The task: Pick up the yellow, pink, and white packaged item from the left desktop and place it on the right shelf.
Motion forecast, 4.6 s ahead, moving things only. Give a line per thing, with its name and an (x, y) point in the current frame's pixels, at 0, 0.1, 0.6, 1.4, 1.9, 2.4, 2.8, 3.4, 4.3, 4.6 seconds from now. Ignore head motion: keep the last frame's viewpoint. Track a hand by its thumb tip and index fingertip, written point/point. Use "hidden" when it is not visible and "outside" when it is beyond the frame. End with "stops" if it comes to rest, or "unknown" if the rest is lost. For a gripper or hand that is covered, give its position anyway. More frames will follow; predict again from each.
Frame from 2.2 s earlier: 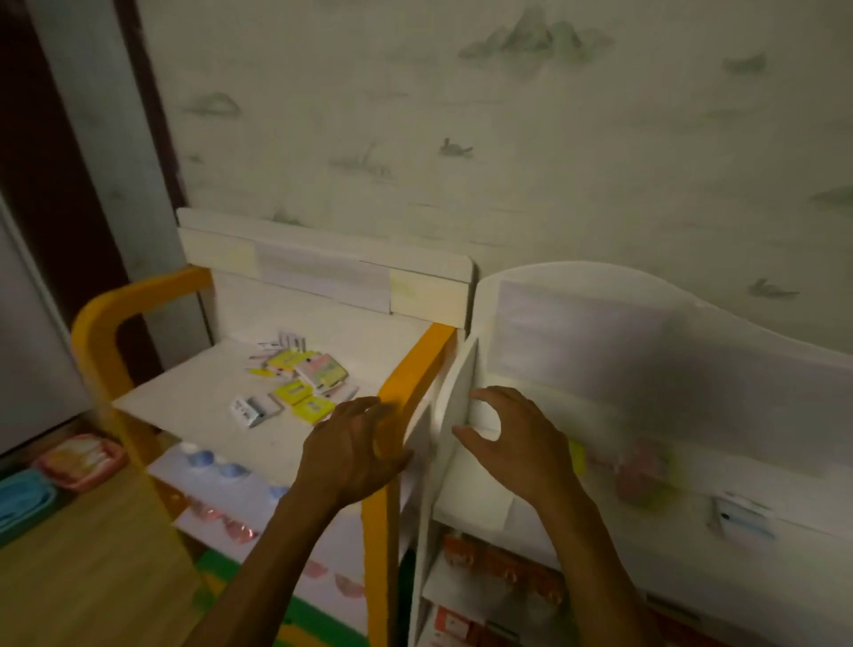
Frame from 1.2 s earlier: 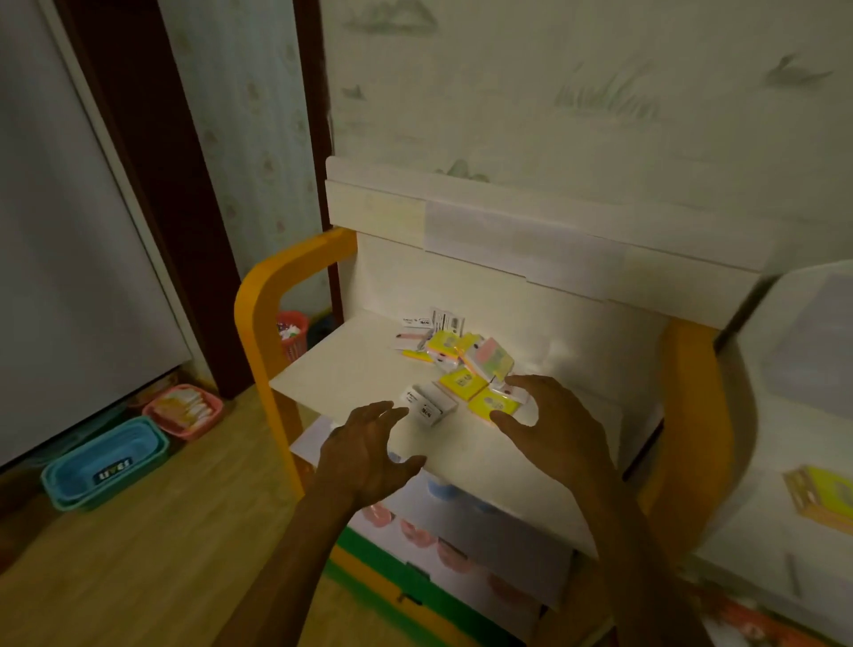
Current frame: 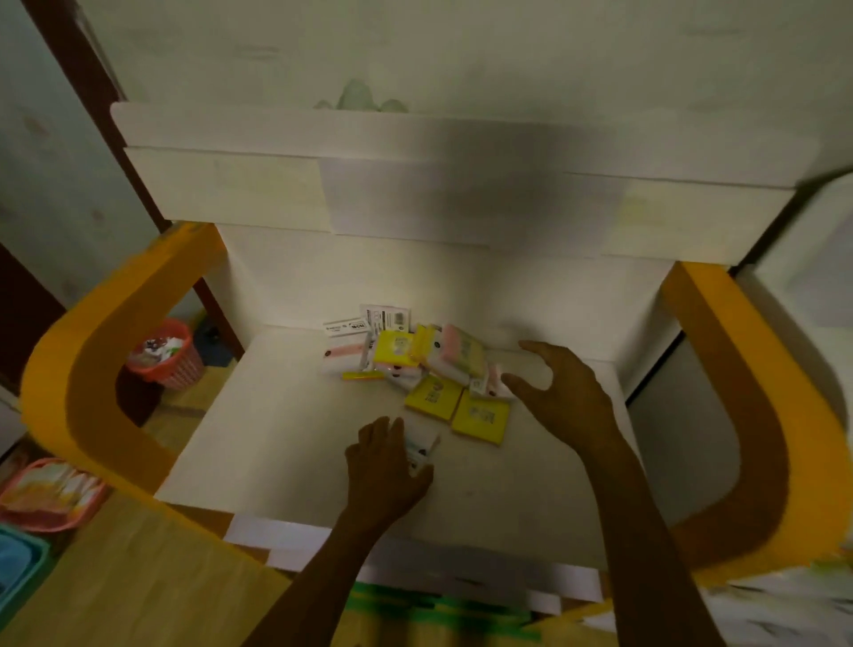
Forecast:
white packet with blue label and black print: (418, 446) (419, 443) (403, 386) (360, 369) (361, 362) (390, 323) (443, 336) (828, 416) outside outside
pink, green and yellow sticky note pack: (460, 352) (460, 352) (460, 352) (460, 352) (468, 350) (504, 315) (557, 330) outside outside outside
left hand: (433, 461)/(398, 410) (429, 456)/(397, 413) (416, 406)/(387, 364) (373, 389)/(348, 345) (372, 383)/(348, 335) (405, 349)/(386, 289) (449, 369)/(443, 305) (830, 473)/(798, 354) outside outside
right hand: (504, 372)/(520, 340) (504, 374)/(520, 341) (488, 366)/(502, 338) (455, 365)/(447, 338) (449, 375)/(457, 326) (472, 348)/(499, 282) (521, 357)/(561, 286) outside outside outside

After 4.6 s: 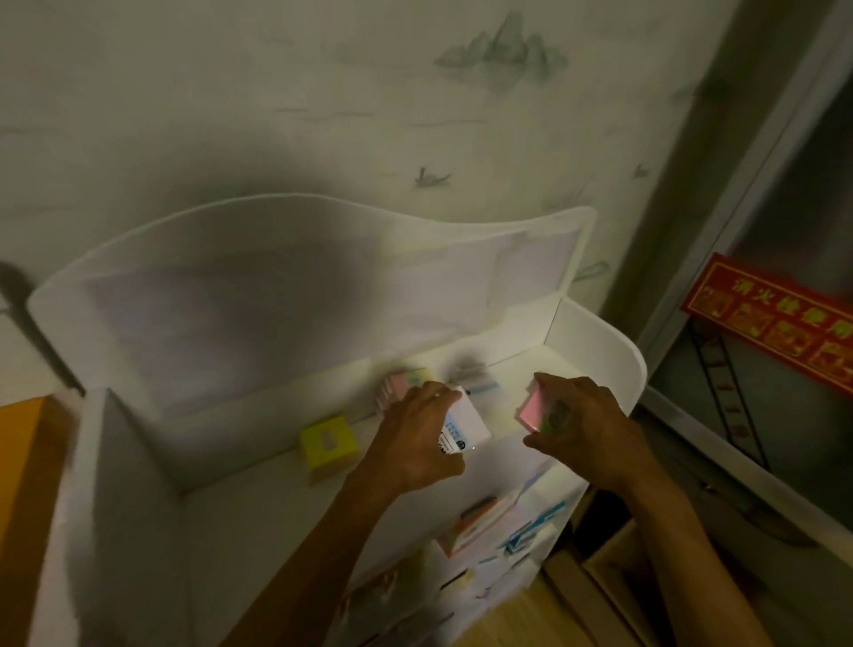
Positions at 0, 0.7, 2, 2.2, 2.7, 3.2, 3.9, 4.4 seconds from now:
white packet with blue label and black print: (461, 424) (499, 385) (489, 380) stops
pink, green and yellow sticky note pack: (541, 410) (577, 334) (503, 334) (458, 348) (407, 389) (413, 381) (430, 391) hidden
left hand: (464, 458)/(459, 387) (493, 397)/(511, 359) (469, 384)/(455, 346) (436, 386)/(415, 352) (384, 407)/(358, 370) (377, 411)/(351, 370) (353, 418)/(310, 368) (308, 567)/(211, 519)
right hand: (521, 437)/(538, 375) (565, 356)/(569, 315) (499, 358)/(489, 310) (459, 376)/(444, 328) (414, 418)/(397, 380) (417, 397)/(406, 357) (418, 370)/(403, 326) (377, 468)/(341, 415)

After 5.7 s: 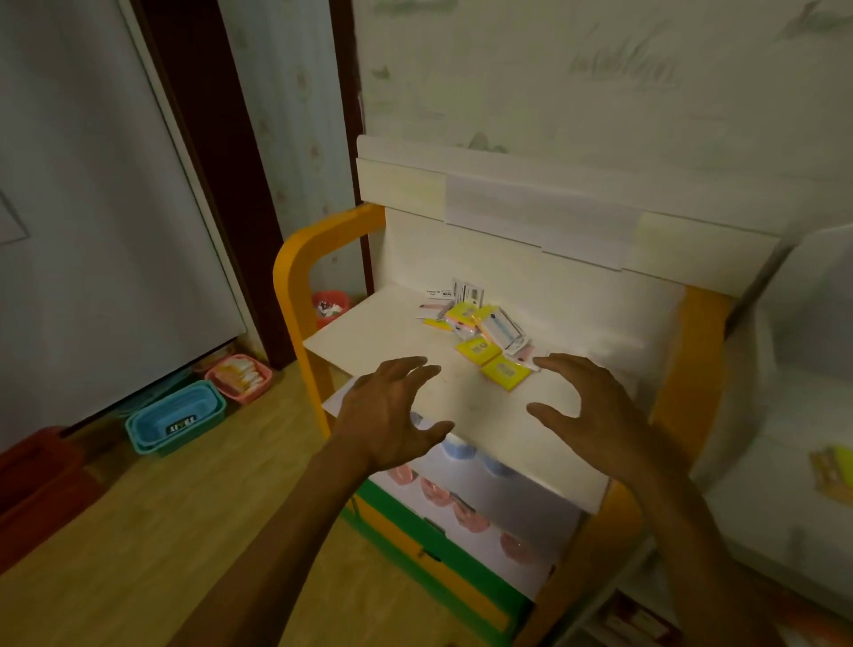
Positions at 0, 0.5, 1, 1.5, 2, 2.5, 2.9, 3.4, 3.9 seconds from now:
white packet with red label: (436, 303) (436, 303) (436, 303) (435, 294) (434, 298) (431, 266) (434, 266) (447, 261) (493, 265)
white packet with blue label and round logo: (503, 330) (503, 330) (503, 330) (503, 330) (503, 330) (502, 328) (501, 329) (514, 309) (564, 303)
left hand: (454, 421)/(439, 357) (423, 337)/(417, 300) (427, 303)/(425, 276) (442, 300)/(428, 287) (440, 310)/(425, 300) (437, 279)/(427, 272) (438, 279)/(430, 262) (448, 274)/(452, 256) (486, 278)/(496, 258)
right hand: (528, 403)/(536, 357) (505, 326)/(518, 296) (491, 307)/(508, 285) (503, 309)/(525, 289) (507, 318)/(525, 303) (481, 328)/(505, 308) (479, 332)/(499, 312) (488, 315)/(511, 286) (532, 307)/(564, 272)

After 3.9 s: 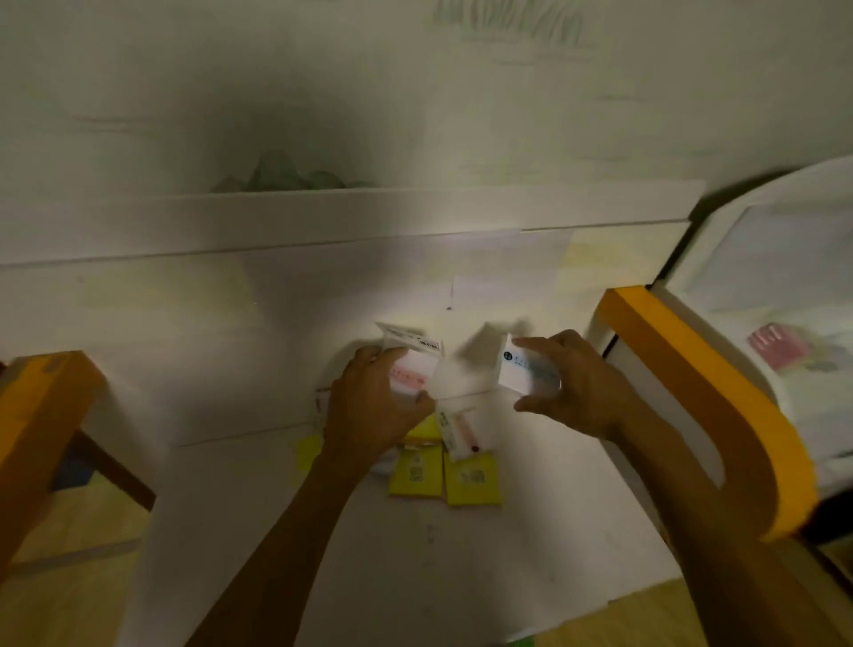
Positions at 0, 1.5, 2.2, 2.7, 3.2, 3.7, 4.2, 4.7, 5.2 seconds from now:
white packet with red label: (412, 365) outside outside outside outside outside outside outside outside
white packet with blue label and round logo: (528, 370) outside outside outside outside outside (847, 344) (840, 350) (845, 363)
left hand: (426, 396)/(405, 350) outside outside outside outside/(839, 332) outside/(839, 328) outside outside outside
right hand: (514, 404)/(518, 334) outside outside outside outside outside outside/(852, 328) outside/(843, 337) outside/(846, 340)

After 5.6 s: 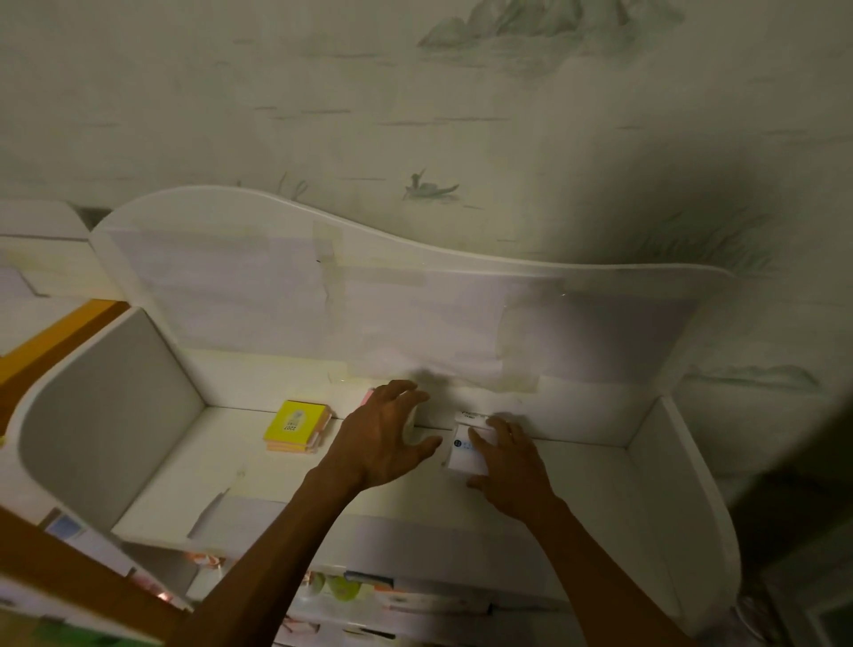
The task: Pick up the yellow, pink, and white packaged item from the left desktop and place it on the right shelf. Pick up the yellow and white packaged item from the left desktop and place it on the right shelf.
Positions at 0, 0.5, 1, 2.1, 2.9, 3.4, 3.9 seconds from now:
left hand: (443, 435)/(429, 385) (445, 437)/(432, 387) (443, 441)/(429, 389) (428, 436)/(419, 381) (100, 425)/(73, 338) outside outside
right hand: (464, 475)/(473, 424) (461, 489)/(473, 428) (456, 480)/(487, 425) (476, 459)/(497, 407) (179, 395)/(191, 332) outside outside

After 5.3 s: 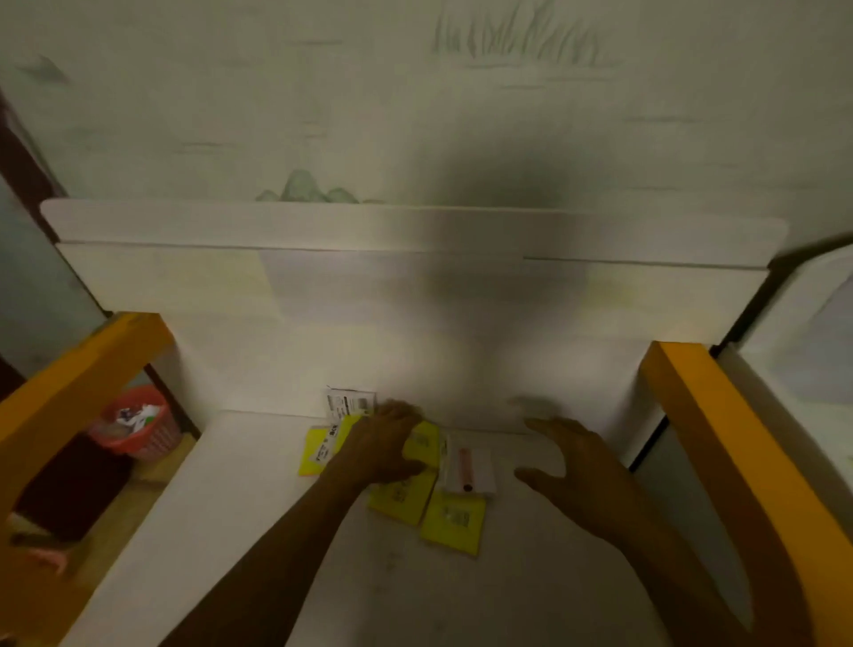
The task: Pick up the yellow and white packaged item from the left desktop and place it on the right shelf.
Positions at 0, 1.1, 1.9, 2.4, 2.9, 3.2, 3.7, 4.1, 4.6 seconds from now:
yellow sticky note pack: (420, 444) (390, 444) (382, 438) (423, 402) (587, 384) outside outside outside outside
white packet with red label: (468, 468) (464, 469) (471, 448) (522, 384) (693, 370) outside outside outside outside
left hand: (429, 462)/(423, 406) (400, 477)/(392, 415) (402, 467)/(385, 417) (434, 440)/(420, 382) (626, 446)/(596, 358) outside outside outside outside
right hand: (513, 467)/(525, 412) (469, 500)/(454, 436) (470, 482)/(468, 408) (519, 427)/(523, 359) (731, 443)/(740, 342) outside outside outside outside

